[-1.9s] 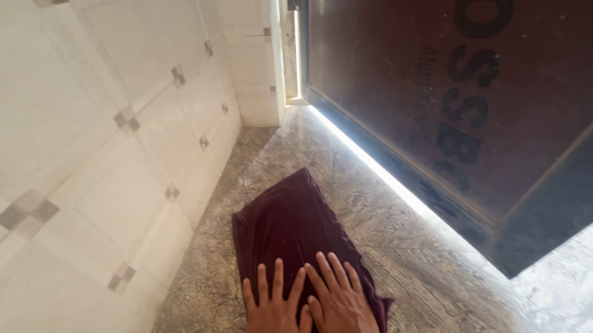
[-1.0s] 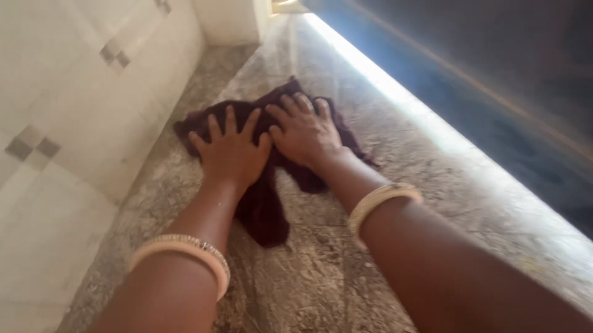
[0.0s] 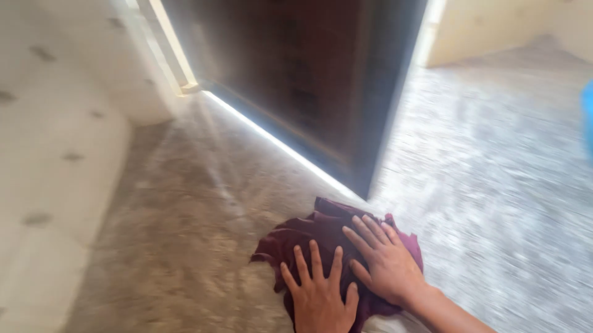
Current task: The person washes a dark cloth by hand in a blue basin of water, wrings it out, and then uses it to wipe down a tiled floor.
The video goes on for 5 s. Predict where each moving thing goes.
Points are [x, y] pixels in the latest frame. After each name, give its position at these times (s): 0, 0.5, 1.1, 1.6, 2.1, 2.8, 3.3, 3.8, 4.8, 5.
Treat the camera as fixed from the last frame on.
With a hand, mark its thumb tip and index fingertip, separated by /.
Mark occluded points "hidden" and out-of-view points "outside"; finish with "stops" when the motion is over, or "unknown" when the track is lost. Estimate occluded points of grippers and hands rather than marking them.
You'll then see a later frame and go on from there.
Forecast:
dark maroon cloth: [338, 261] [461, 255] [457, 245] [450, 215] [437, 147] [442, 149] [451, 204] [482, 245] outside outside
left hand: [354, 286]/[337, 246] [485, 283]/[466, 237] [469, 241]/[459, 205] [463, 197]/[450, 169] [453, 137]/[447, 120] [448, 147]/[448, 127] [441, 220]/[455, 196] [497, 298]/[500, 276] outside outside
right hand: [353, 263]/[349, 226] [482, 259]/[484, 223] [470, 226]/[475, 198] [462, 192]/[464, 169] [456, 135]/[461, 121] [454, 147]/[465, 132] [454, 225]/[480, 211] [488, 272]/[514, 257] outside outside

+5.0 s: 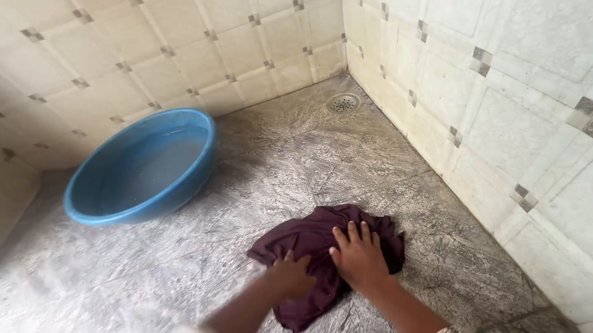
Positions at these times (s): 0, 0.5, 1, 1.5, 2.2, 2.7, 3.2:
dark maroon cloth: [320, 257] [318, 198] [316, 181] [310, 195] [322, 242] outside outside
left hand: [310, 277]/[307, 257] [317, 191]/[306, 176] [311, 170]/[305, 154] [308, 194]/[304, 175] [325, 266]/[322, 239] outside outside/[410, 306]
right hand: [332, 247]/[337, 226] [318, 186]/[322, 168] [314, 164]/[319, 148] [313, 195]/[322, 177] [331, 276]/[345, 248] outside outside/[446, 309]

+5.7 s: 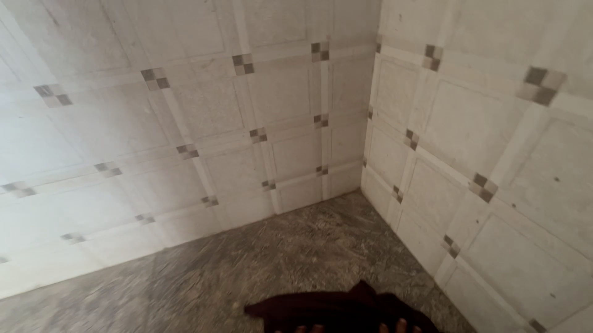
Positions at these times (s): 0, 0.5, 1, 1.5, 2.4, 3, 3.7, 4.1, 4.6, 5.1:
dark maroon cloth: [341, 313] [348, 327] [343, 267] [340, 235] [329, 299] [323, 245] [296, 286] [276, 301] [251, 265] [184, 282]
right hand: outside/[374, 308] outside/[361, 316] [345, 263]/[354, 242] [338, 211]/[347, 196] [325, 310]/[327, 283] [314, 226]/[323, 209] [291, 310]/[292, 287] [275, 320]/[286, 295] [238, 261]/[243, 243] [149, 299]/[153, 282]

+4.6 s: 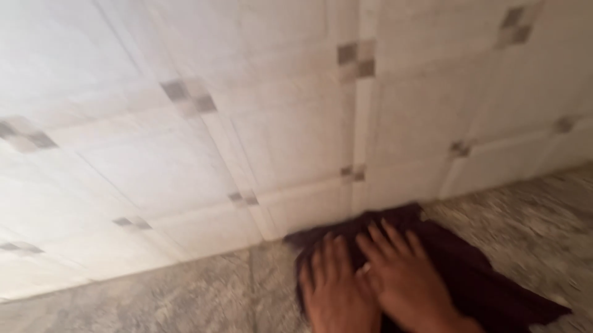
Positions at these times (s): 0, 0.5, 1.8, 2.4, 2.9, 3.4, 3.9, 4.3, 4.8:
dark maroon cloth: [394, 273] [280, 285] [358, 286] [344, 284] [352, 290] [359, 284] stops
left hand: [365, 266]/[337, 234] [247, 311]/[217, 296] [335, 261]/[312, 235] [325, 255]/[306, 232] [327, 255]/[308, 235] [328, 255]/[313, 236] [318, 256]/[310, 237] [323, 255]/[310, 237] [314, 257]/[301, 238]
right hand: [370, 264]/[368, 232] [237, 318]/[236, 284] [354, 247]/[371, 223] [344, 248]/[361, 223] [327, 269]/[330, 239] [363, 244]/[382, 220] [360, 246]/[378, 222] [349, 250]/[358, 227] [367, 245]/[384, 222]

